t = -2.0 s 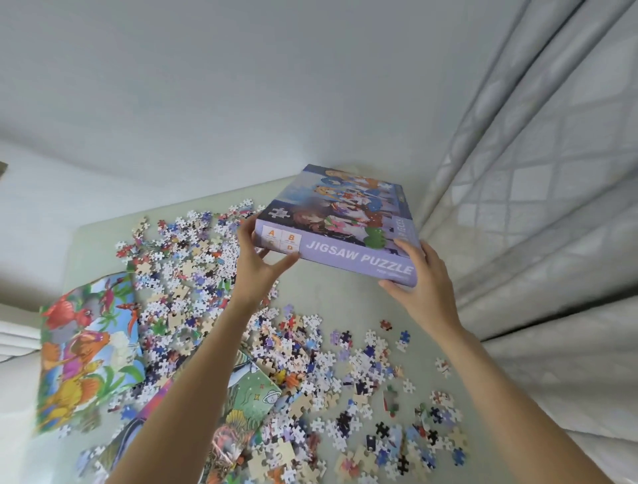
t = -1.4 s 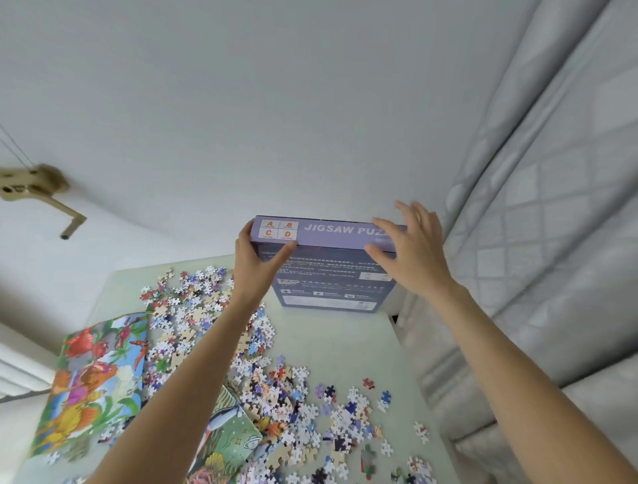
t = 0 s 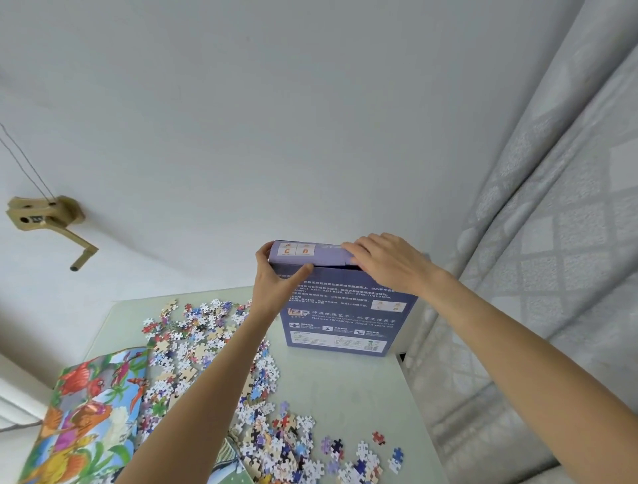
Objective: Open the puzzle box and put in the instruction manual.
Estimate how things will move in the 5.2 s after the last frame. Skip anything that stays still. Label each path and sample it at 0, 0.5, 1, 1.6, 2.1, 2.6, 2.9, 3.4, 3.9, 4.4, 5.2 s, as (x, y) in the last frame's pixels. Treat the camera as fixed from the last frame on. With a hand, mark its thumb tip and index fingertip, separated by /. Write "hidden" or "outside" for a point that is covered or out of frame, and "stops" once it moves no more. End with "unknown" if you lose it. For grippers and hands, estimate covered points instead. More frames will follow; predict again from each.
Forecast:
purple puzzle box: (341, 299) (346, 283) (352, 275) (344, 275) (346, 278) (347, 277) (345, 280) (346, 277) (337, 285) stops
green Ultraman picture sheet: (231, 467) (231, 467) (231, 467) (231, 467) (231, 467) (231, 467) (231, 467) (231, 467) (231, 467) (231, 467) outside
left hand: (313, 265)/(281, 243) (313, 245)/(283, 229) (300, 224)/(288, 226) (274, 222)/(271, 216) (305, 234)/(295, 220) (316, 232)/(304, 218) (319, 227)/(319, 206) (325, 221)/(324, 201) (310, 230)/(312, 221) (134, 461)/(132, 446) (31, 482)/(17, 471)
right hand: (357, 255)/(354, 248) (397, 261)/(399, 224) (402, 207)/(401, 223) (394, 225)/(414, 229) (431, 243)/(423, 239) (407, 226)/(406, 206) (400, 233)/(396, 225) (391, 219)/(391, 212) (373, 238)/(367, 231) (224, 411)/(214, 391) (171, 452)/(170, 435)

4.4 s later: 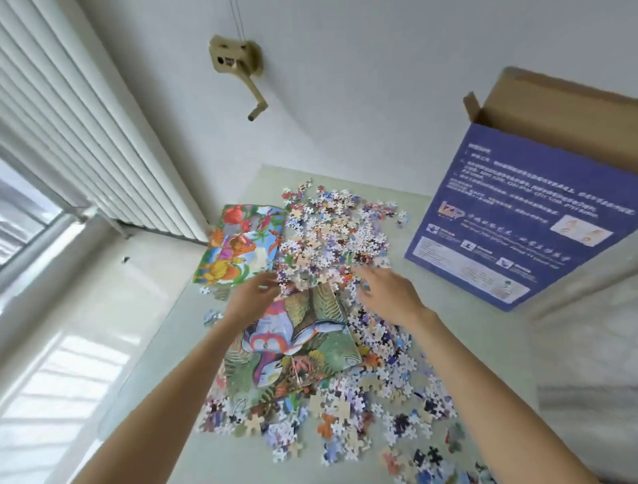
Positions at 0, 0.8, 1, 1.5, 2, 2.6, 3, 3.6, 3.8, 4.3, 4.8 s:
dinosaur picture sheet: (242, 245) (245, 248) (231, 244) (203, 273) (278, 225) (458, 109) outside (619, 60) (594, 85) hidden hidden
green Ultraman picture sheet: (291, 344) (304, 356) (300, 291) (261, 263) (264, 254) (411, 219) outside (593, 119) (573, 130) hidden hidden
left hand: (281, 287)/(278, 276) (206, 271)/(198, 260) (198, 271)/(193, 264) (206, 276)/(195, 274) (196, 270)/(191, 250) (348, 185)/(351, 181) outside (527, 84)/(517, 93) (506, 119)/(500, 122) (509, 134)/(513, 124) (504, 132)/(506, 127)
right hand: (358, 282)/(351, 262) (296, 295)/(296, 283) (309, 260)/(311, 258) (271, 254)/(279, 247) (259, 237)/(280, 234) (454, 218)/(464, 228) outside outside outside (636, 158)/(624, 166) (607, 159)/(598, 156)

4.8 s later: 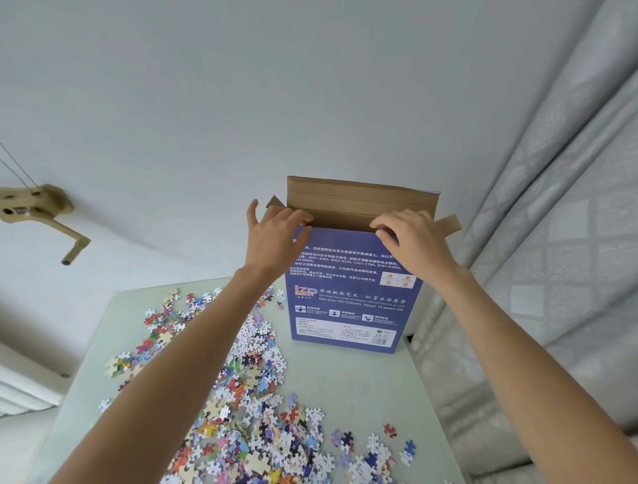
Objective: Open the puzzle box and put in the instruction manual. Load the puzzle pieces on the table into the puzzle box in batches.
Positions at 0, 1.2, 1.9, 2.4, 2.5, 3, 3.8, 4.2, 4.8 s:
handful of puzzle pieces: hidden hidden hidden hidden hidden (273, 476) (279, 453) (276, 450) (293, 443)
left hand: (305, 226)/(306, 221) outside outside outside outside outside/(248, 455) (273, 475)/(272, 434) (263, 467)/(268, 437) (253, 456)/(251, 444)
right hand: (381, 229)/(376, 228) outside outside outside/(441, 471) (393, 470)/(409, 443) outside/(285, 432) (273, 479)/(282, 434) (267, 473)/(276, 435) (281, 457)/(285, 440)

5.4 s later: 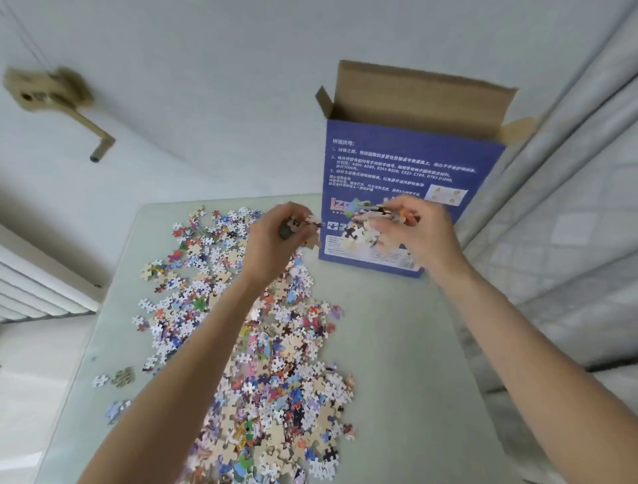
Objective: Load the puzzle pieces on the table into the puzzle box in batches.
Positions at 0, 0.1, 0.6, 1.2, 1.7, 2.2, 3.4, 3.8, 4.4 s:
handful of puzzle pieces: (373, 224) (396, 168) (446, 109) (433, 116) (427, 112) hidden hidden hidden hidden
handful of puzzle pieces: (302, 230) (320, 177) (394, 100) (382, 110) hidden hidden hidden hidden hidden
left hand: (313, 228)/(310, 221) (332, 179)/(327, 172) (392, 102)/(398, 98) (392, 121)/(397, 109) (383, 120)/(385, 123) (354, 136)/(361, 126) (284, 350)/(278, 328) (285, 369)/(281, 330) (275, 355)/(276, 343)
right hand: (367, 221)/(375, 214) (392, 160)/(404, 151) (438, 114)/(438, 105) (426, 125)/(412, 108) (417, 120)/(412, 108) (405, 155)/(398, 154) (299, 337)/(302, 318) (314, 330)/(313, 319) (310, 330)/(314, 317)

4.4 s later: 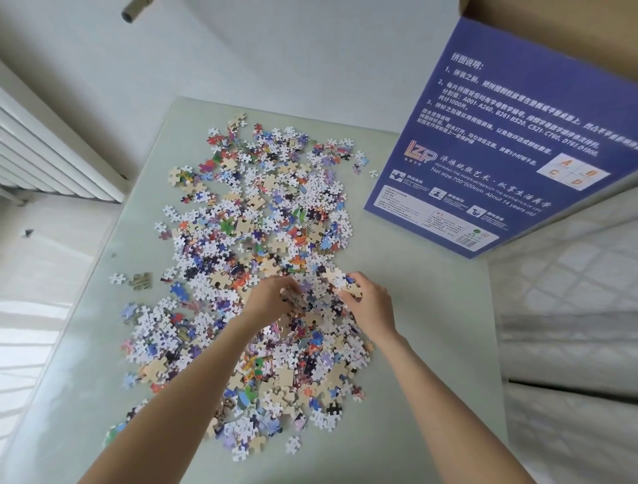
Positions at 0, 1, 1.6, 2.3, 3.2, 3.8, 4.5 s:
handful of puzzle pieces: (344, 282) outside (619, 65) hidden hidden hidden hidden
handful of puzzle pieces: (292, 297) outside (549, 44) hidden hidden hidden hidden
handful of puzzle pieces: hidden hidden hidden hidden (321, 327) (324, 326) (342, 314)
left hand: (297, 304)/(300, 291) outside (533, 33)/(557, 28) (461, 130)/(464, 131) (320, 353)/(317, 289) (319, 340)/(321, 302) (320, 317)/(307, 313)
right hand: (339, 288)/(346, 274) outside (636, 67)/(610, 60) (522, 193)/(500, 190) (320, 349)/(335, 298) (319, 340)/(332, 314) (335, 319)/(336, 301)

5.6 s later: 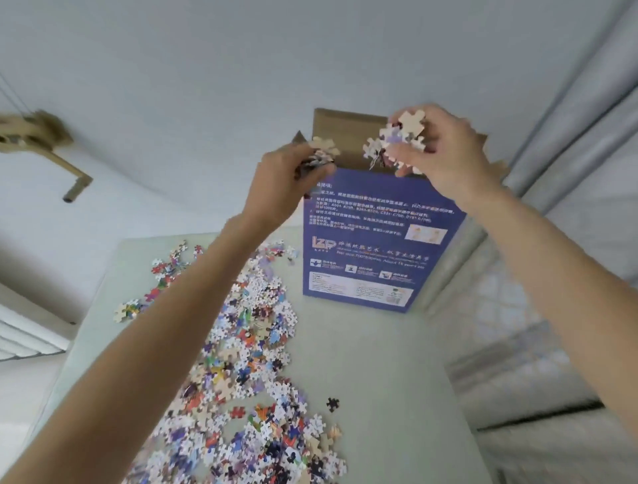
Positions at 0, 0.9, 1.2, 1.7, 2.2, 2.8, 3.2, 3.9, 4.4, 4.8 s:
handful of puzzle pieces: (397, 142) (406, 159) (409, 161) hidden hidden hidden hidden hidden hidden hidden
handful of puzzle pieces: (319, 155) (374, 152) (370, 153) hidden hidden hidden hidden hidden hidden hidden
handful of puzzle pieces: hidden hidden hidden hidden hidden (265, 429) (272, 459) (277, 433) (270, 427) (262, 429)
left hand: (332, 164)/(325, 165) (377, 166)/(373, 141) (375, 161)/(376, 159) (375, 170)/(378, 165) (301, 233)/(306, 227) (267, 454)/(249, 394) outside/(251, 415) (266, 448)/(263, 408) (256, 433)/(251, 403) (256, 434)/(246, 406)
right hand: (389, 152)/(394, 125) (400, 168)/(400, 168) (408, 165)/(402, 160) (406, 161)/(392, 162) (352, 251)/(343, 249) (267, 459)/(282, 395) outside/(294, 420) (289, 439)/(286, 413) (299, 423)/(295, 415) (258, 450)/(277, 395)

